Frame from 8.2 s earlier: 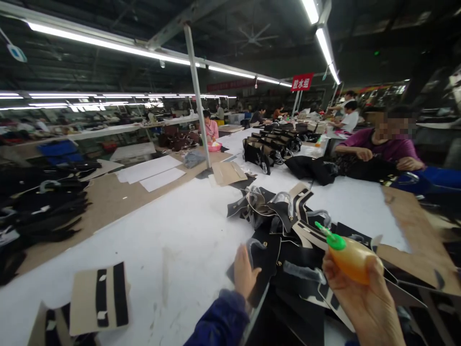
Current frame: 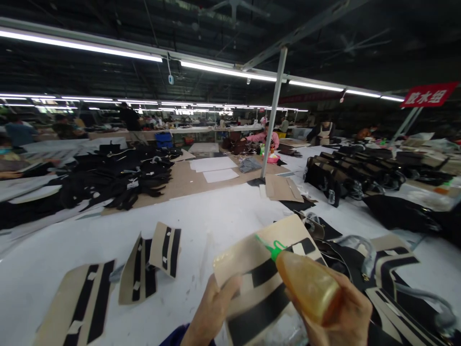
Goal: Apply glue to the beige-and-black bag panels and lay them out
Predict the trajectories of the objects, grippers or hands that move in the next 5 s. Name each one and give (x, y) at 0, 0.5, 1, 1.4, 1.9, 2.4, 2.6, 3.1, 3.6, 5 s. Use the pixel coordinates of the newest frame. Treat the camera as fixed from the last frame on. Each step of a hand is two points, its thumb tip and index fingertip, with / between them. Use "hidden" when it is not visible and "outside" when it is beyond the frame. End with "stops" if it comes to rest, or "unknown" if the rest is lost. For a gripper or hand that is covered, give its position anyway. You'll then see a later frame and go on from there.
glue bottle with green nozzle: (305, 284) (403, 330) outside outside hidden outside outside (444, 337) (391, 323) hidden
beige-and-black bag panel: (267, 279) (194, 238) stops
beige-and-black bag panel: hidden hidden outside outside outside (269, 328) (267, 329) (266, 327) (297, 309) (321, 297)
left hand: (239, 270)/(242, 264) (190, 240)/(189, 241) unknown

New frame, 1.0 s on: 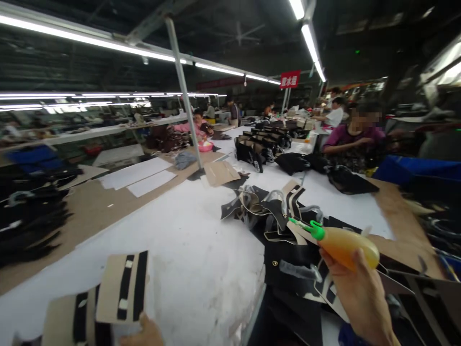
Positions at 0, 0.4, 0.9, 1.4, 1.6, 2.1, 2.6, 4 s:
glue bottle with green nozzle: (347, 248) (408, 248) (441, 247) (376, 236) (349, 233) (312, 241) (286, 260) hidden
beige-and-black bag panel: (292, 284) (292, 284) (305, 288) (230, 311) (226, 317) (227, 313) (239, 286) (235, 282)
right hand: (355, 241)/(344, 234) (423, 244)/(402, 233) (456, 245)/(430, 233) (379, 227)/(369, 223) (353, 226)/(341, 223) (316, 232)/(306, 229) (281, 267)/(291, 239) unknown

